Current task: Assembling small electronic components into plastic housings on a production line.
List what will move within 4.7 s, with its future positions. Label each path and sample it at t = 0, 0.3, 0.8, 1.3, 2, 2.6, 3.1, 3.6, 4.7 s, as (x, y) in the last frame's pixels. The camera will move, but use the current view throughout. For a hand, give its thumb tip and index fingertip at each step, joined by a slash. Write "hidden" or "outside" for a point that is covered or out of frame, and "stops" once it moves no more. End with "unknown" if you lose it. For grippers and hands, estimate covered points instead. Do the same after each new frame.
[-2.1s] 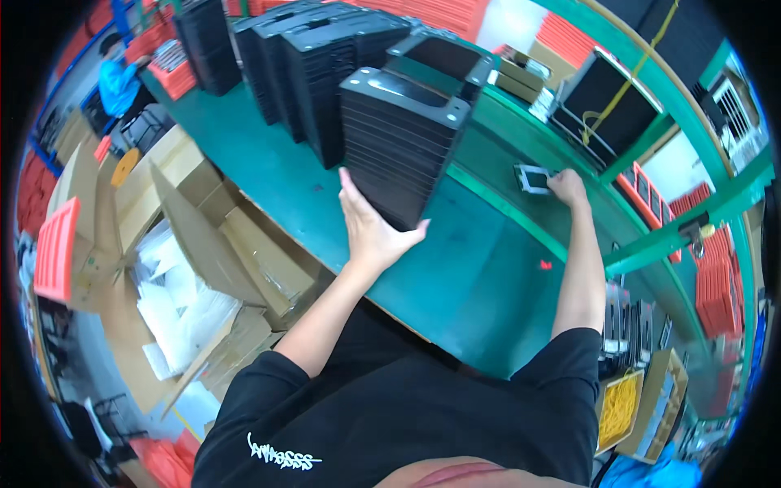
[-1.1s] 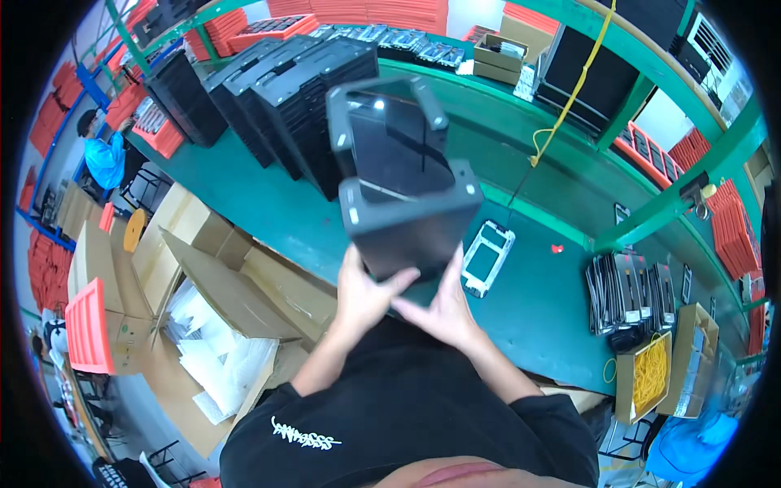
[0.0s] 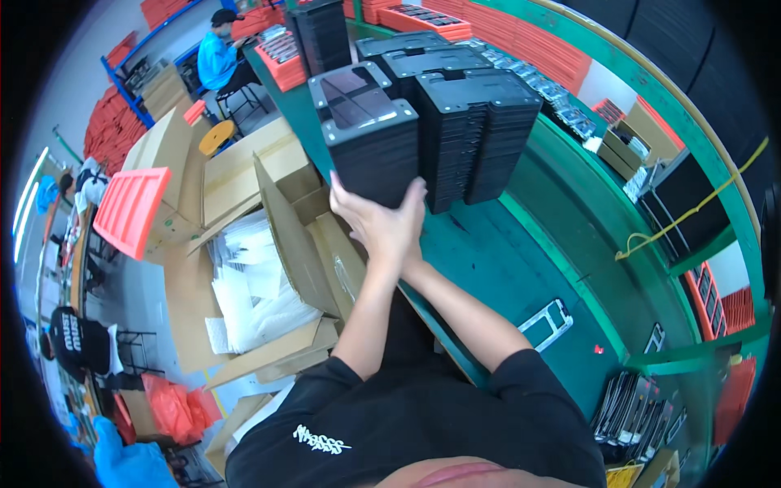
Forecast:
stack of black trays: (370, 134) (343, 111) (327, 92) (318, 84) (329, 78) stops
black plastic tray plate: hidden hidden hidden hidden hidden outside (317, 18) (324, 30) hidden
left hand: (422, 188)/(329, 177) (382, 136)/(309, 138) (345, 102)/(293, 102) (319, 108)/(295, 97) outside outside (298, 26)/(312, 34) (301, 41)/(311, 56) outside
right hand: (360, 216)/(412, 179) (374, 232)/(384, 197) (388, 240)/(387, 220) (385, 256)/(385, 232) (389, 260)/(388, 237) (390, 263)/(389, 246) (394, 264)/(392, 244) (393, 261)/(391, 241) (390, 263)/(390, 248)

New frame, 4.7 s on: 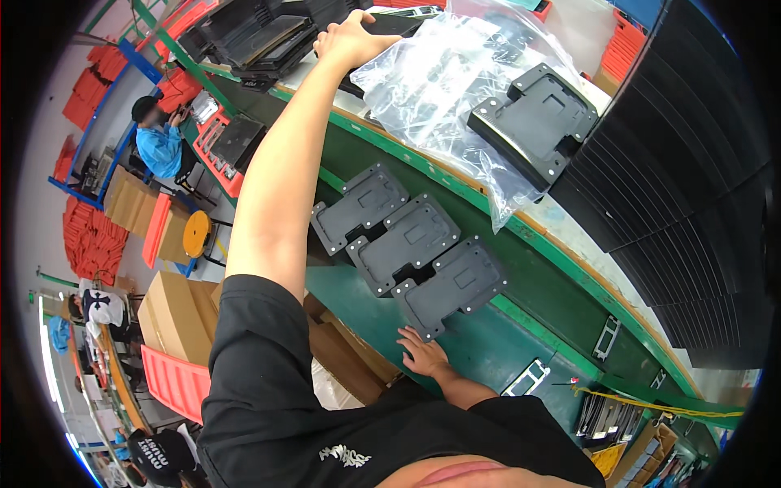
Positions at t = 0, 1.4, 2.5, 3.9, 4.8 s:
stack of black trays: (449, 288) (449, 288) (439, 271) (480, 307) (492, 372)
silver phone frame: (526, 381) (526, 381) hidden (523, 375) (494, 397)
flat black cover plate: (384, 27) (275, 192) (262, 187) hidden hidden
left hand: (402, 45)/(366, 19) (291, 205)/(255, 192) (386, 286)/(390, 281) (415, 321)/(424, 303) (463, 386)/(445, 337)
right hand: (406, 354)/(401, 342) (409, 348)/(403, 338) (497, 238)/(482, 231) (539, 371)/(543, 369) (519, 403)/(532, 397)

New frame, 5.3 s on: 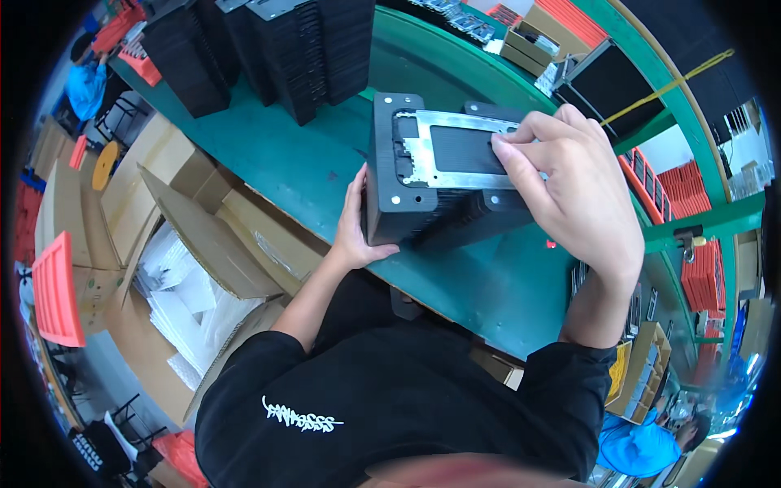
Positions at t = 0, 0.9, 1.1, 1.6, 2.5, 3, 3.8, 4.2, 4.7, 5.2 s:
stack of black trays: (442, 195) (438, 184) (413, 204) (446, 205) (487, 207) (558, 245) stops
silver phone frame: (461, 150) (550, 196) stops
silver phone frame with red sticker: (548, 163) (548, 163) (548, 163) (517, 157) (537, 255) (560, 265) stops
black phone screen: hidden hidden hidden hidden hidden (600, 302) (497, 310) (500, 317) (469, 304) (522, 311)
left hand: (396, 249)/(362, 176) (368, 246)/(367, 217) (361, 265)/(362, 239) (380, 266)/(383, 238) (402, 248)/(399, 222) (427, 287)/(418, 295) (469, 334)/(503, 298) (473, 337)/(507, 300) (459, 328)/(477, 288) (500, 323)/(523, 298)
right hand: (504, 144)/(515, 146) (512, 185)/(491, 160) (510, 192)/(497, 183) (517, 148)/(513, 144) (537, 249)/(539, 244) (585, 313)/(597, 304) (525, 304)/(525, 291) (524, 313)/(519, 308) (544, 238)/(550, 236) (572, 299)/(580, 275)

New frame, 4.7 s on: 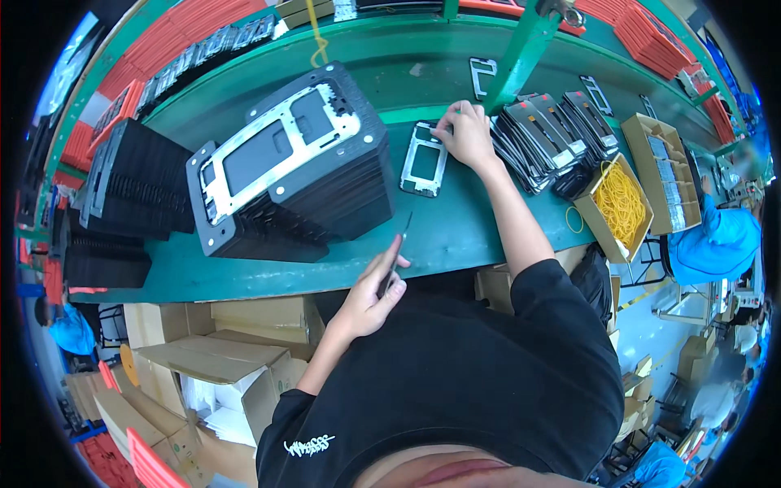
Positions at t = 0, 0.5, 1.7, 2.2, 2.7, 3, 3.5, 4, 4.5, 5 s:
black phone screen: (395, 256) (400, 245) (279, 120) (302, 111) (298, 113) (287, 135) (279, 142) (277, 148) (277, 155) (277, 155)
thin pick tool on yellow cord: (359, 44) (359, 44) (359, 44) (359, 44) (359, 44) (359, 44) (359, 44) (371, 58) (396, 88) (462, 186)
left hand: (402, 284)/(394, 235) (362, 283)/(408, 223) (267, 167)/(237, 92) (294, 157)/(265, 78) (291, 164)/(260, 84) (279, 185)/(240, 95) (272, 198)/(233, 111) (226, 223)/(208, 164) (201, 215)/(214, 162) (264, 258)/(230, 198)
right hand: (439, 132)/(444, 126) (447, 188)/(432, 157) (391, 55)/(362, 42) (382, 54)/(342, 38) (371, 70)/(342, 40) (358, 110)/(333, 48) (349, 120)/(323, 48) (357, 115)/(322, 55) (344, 76)/(328, 76) (511, 218)/(486, 203)

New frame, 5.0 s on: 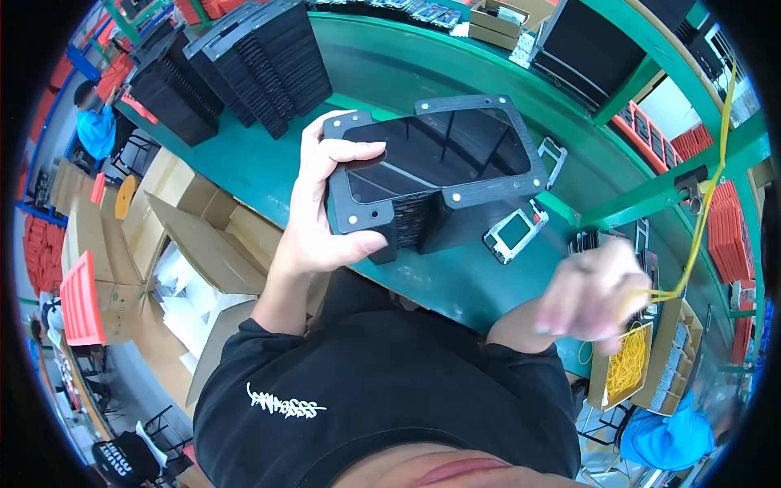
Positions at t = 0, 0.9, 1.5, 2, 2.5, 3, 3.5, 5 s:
thin pick tool on yellow cord: (604, 299) (618, 175) (462, 89) (462, 89) (462, 89) (462, 89) hidden hidden
black plastic tray: hidden (426, 164) (426, 164) (426, 164) (426, 164) (423, 167) (420, 168) (492, 138)
black plastic tray: hidden hidden hidden (327, 188) (349, 189) stops
silver phone frame: (550, 161) (550, 161) (527, 148) (548, 161) (521, 136) (423, 156) (422, 155) (472, 123)
left hand: (373, 225)/(377, 151) (312, 147)/(317, 135) (333, 206)/(317, 174) (337, 206)/(322, 168) (365, 239)/(309, 100) (395, 235)/(338, 106) (391, 233)/(363, 134) (443, 329)/(463, 269)
right hand: (601, 332)/(594, 314) (624, 176)/(622, 159) (534, 145)/(537, 140) (565, 160)/(568, 161) (578, 113)/(575, 102) (464, 140)/(488, 131) (478, 118)/(497, 74) (477, 299)/(478, 287)

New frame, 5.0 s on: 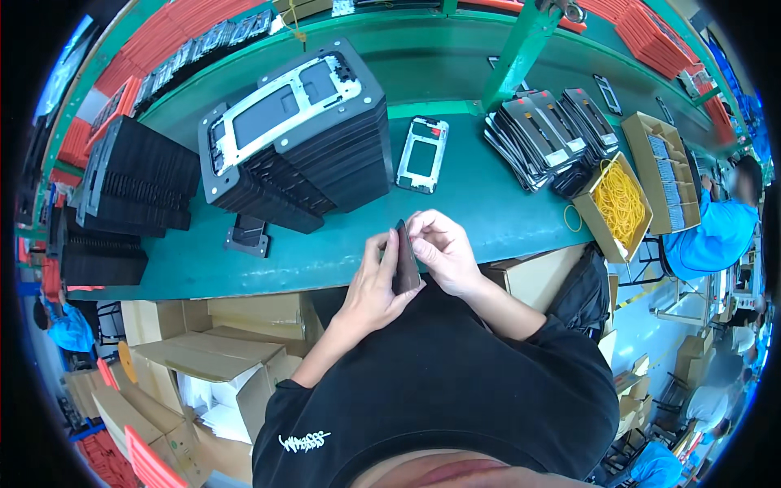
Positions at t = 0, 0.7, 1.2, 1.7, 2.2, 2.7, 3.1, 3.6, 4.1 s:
thin pick tool on yellow cord: hidden hidden hidden hidden hidden hidden hidden (380, 21) (307, 159)
black phone screen: (404, 257) (359, 255) (261, 196) (276, 91) (288, 97) (287, 99) (285, 106) (285, 114) (285, 114)
left hand: (417, 286)/(390, 225) (352, 275)/(359, 225) (192, 283)/(267, 181) (271, 127)/(240, 57) (282, 133)/(252, 47) (277, 138)/(244, 57) (225, 168)/(219, 118) (213, 163)/(235, 128) (244, 192)/(238, 149)
right hand: (412, 245)/(407, 234) (436, 114)/(435, 102) (354, 270)/(298, 256) (387, 30)/(365, 17) (353, 74)/(343, 25) (350, 82)/(338, 23) (358, 61)/(346, 26) (379, 29)/(370, 24) (311, 176)/(310, 155)

